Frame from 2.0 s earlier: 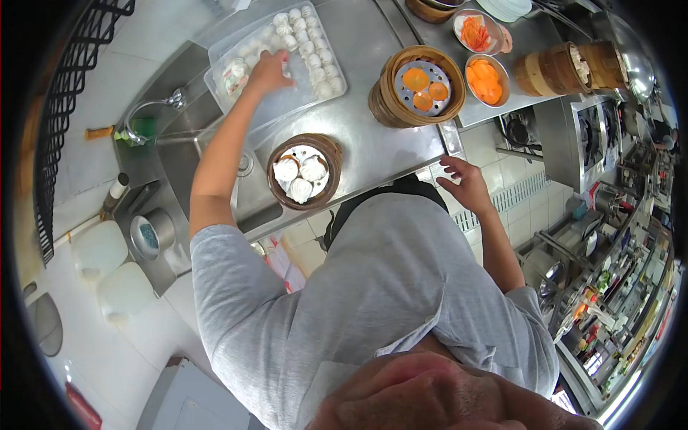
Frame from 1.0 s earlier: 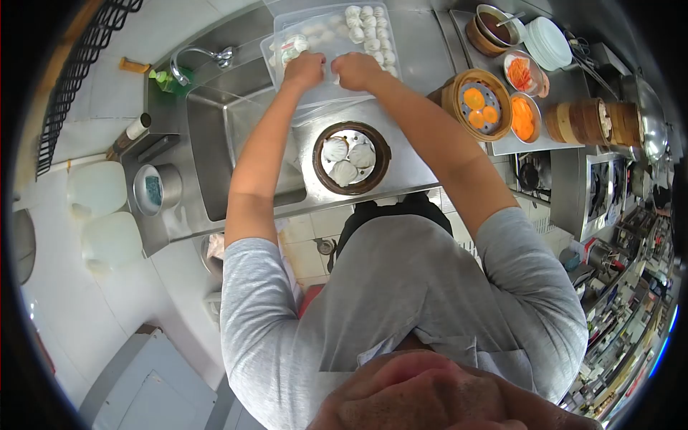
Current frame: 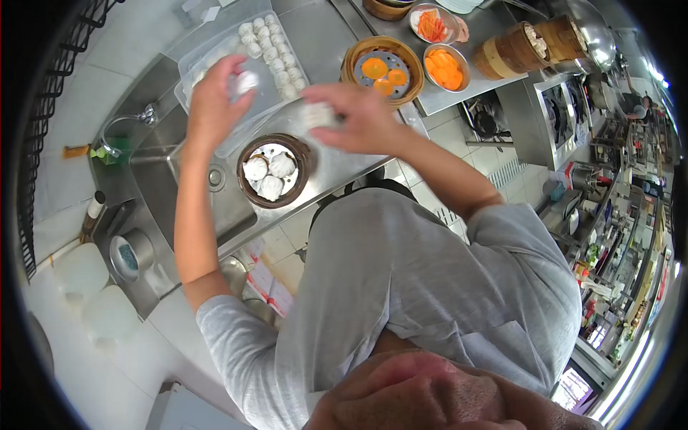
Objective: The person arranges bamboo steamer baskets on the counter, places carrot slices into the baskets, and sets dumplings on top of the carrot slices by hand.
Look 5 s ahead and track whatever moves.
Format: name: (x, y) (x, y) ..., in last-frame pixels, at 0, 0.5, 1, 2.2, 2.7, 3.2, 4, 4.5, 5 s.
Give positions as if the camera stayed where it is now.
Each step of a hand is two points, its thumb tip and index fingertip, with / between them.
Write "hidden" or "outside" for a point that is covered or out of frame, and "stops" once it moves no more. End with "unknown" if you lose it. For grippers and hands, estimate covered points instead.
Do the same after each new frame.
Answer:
light bamboo steamer basket: (382, 72) (382, 72) (382, 72) (382, 72) (384, 75) (381, 72) (266, 175) stops
white dumpling: (246, 82) (380, 67) (254, 166) stops
white dumpling: (317, 115) (399, 71) (279, 168) stops
white dumpling: hidden hidden hidden (367, 82) (366, 84) (266, 189) stops
left hand: (251, 88)/(246, 58) (381, 74)/(393, 48) (238, 51)/(228, 36) (392, 95)/(372, 83) (396, 90)/(375, 79) (354, 84)/(336, 77) (242, 204)/(233, 190) (224, 202)/(240, 177) (201, 184)/(223, 170)
right hand: (316, 127)/(308, 90) (410, 81)/(399, 46) (452, 83)/(461, 59) (432, 102)/(432, 82) (427, 87)/(419, 61) (426, 92)/(420, 69) (313, 172)/(291, 160) (297, 135)/(289, 133) (301, 135)/(294, 134)

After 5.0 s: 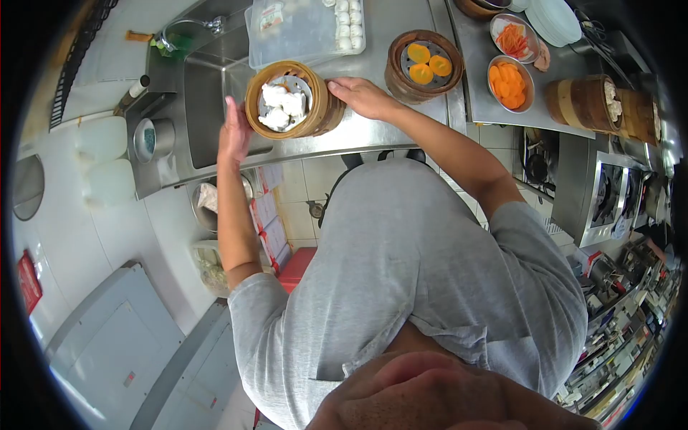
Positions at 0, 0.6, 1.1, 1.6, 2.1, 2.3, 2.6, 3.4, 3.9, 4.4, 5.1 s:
white dumpling: hidden hidden hidden (290, 24) (285, 26) (285, 23) (286, 19) (434, 51) (254, 88) stops
white dumpling: hidden hidden hidden (300, 41) (300, 36) (299, 35) (312, 24) (453, 63) (281, 82) stops
white dumpling: hidden hidden hidden hidden hidden hidden hidden hidden hidden (344, 17) (422, 73)
left hand: (226, 95)/(254, 91) (326, 3)/outside (321, 15)/(321, 2) (295, 26)/(293, 16) (284, 30)/(284, 22) (287, 34)/(287, 25) (290, 31)/(289, 18) (407, 43)/(416, 22) (280, 37)/(271, 26) (343, 27)/(347, 1) (426, 74)/(415, 42)
right hand: (331, 84)/(329, 83) (407, 142)/(409, 130) (399, 143)/(402, 129) (306, 41)/(317, 36) (299, 44)/(307, 31) (298, 45)/(308, 30) (306, 35)/(314, 16) (448, 74)/(453, 48) (479, 139)/(491, 127) (459, 116)/(468, 97) (450, 99)/(449, 82)

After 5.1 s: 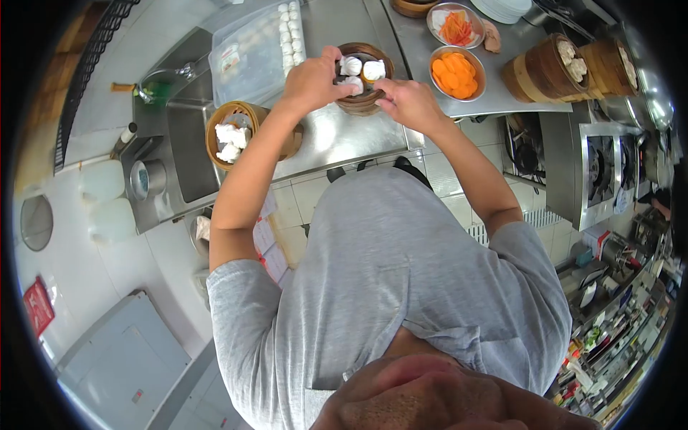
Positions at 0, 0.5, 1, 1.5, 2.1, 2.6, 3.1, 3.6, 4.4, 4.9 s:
dark bamboo steamer basket: (361, 75) (293, 63) (217, 134) stops
white dumpling: (351, 85) (215, 153) stops
white dumpling: hidden hidden hidden hidden hidden hidden hidden (244, 71) (261, 46) (312, 58)
white dumpling: hidden hidden hidden hidden hidden (269, 71) (268, 83) (269, 74) (375, 73) (367, 79)
left hand: (348, 86)/(333, 58) (178, 114)/(181, 107) (179, 147)/(190, 135) (184, 142)/(194, 134) (233, 77)/(238, 67) (256, 78)/(259, 58) (260, 72)/(262, 61) (239, 74)/(240, 67) (255, 58)/(253, 38) (356, 71)/(357, 63)
right hand: (381, 103)/(378, 87) (319, 96)/(313, 78) (238, 154)/(227, 144) (241, 157)/(230, 144) (284, 69)/(287, 55) (263, 74)/(260, 61) (259, 83)/(267, 75) (262, 82)/(260, 72) (365, 81)/(366, 67) (378, 84)/(377, 72)

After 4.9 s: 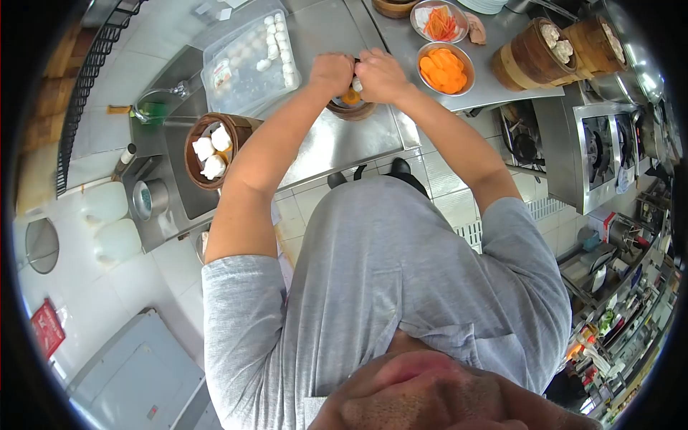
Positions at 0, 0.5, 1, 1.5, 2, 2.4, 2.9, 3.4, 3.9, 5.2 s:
white dumpling: (300, 67) (341, 77) stops
white dumpling: (263, 64) (263, 64) (265, 65) (260, 54) (367, 74) (383, 98) (369, 104) (352, 99) (338, 97) (345, 97)
left hand: (345, 76)/(345, 68) (248, 36)/(245, 25) (264, 73)/(261, 60) (256, 63)/(261, 47) (358, 81)/(360, 65) (363, 130)/(350, 102) (361, 132)/(343, 108) (341, 127)/(328, 99) (336, 133)/(322, 110) (144, 162)/(142, 136)
right hand: (367, 86)/(366, 75) (358, 95)/(361, 73) (368, 123)/(375, 109) (318, 65)/(311, 70) (370, 78)/(365, 68) (380, 107)/(385, 91) (364, 115)/(374, 97) (348, 111)/(361, 95) (339, 108)/(349, 95) (371, 74)/(380, 69)

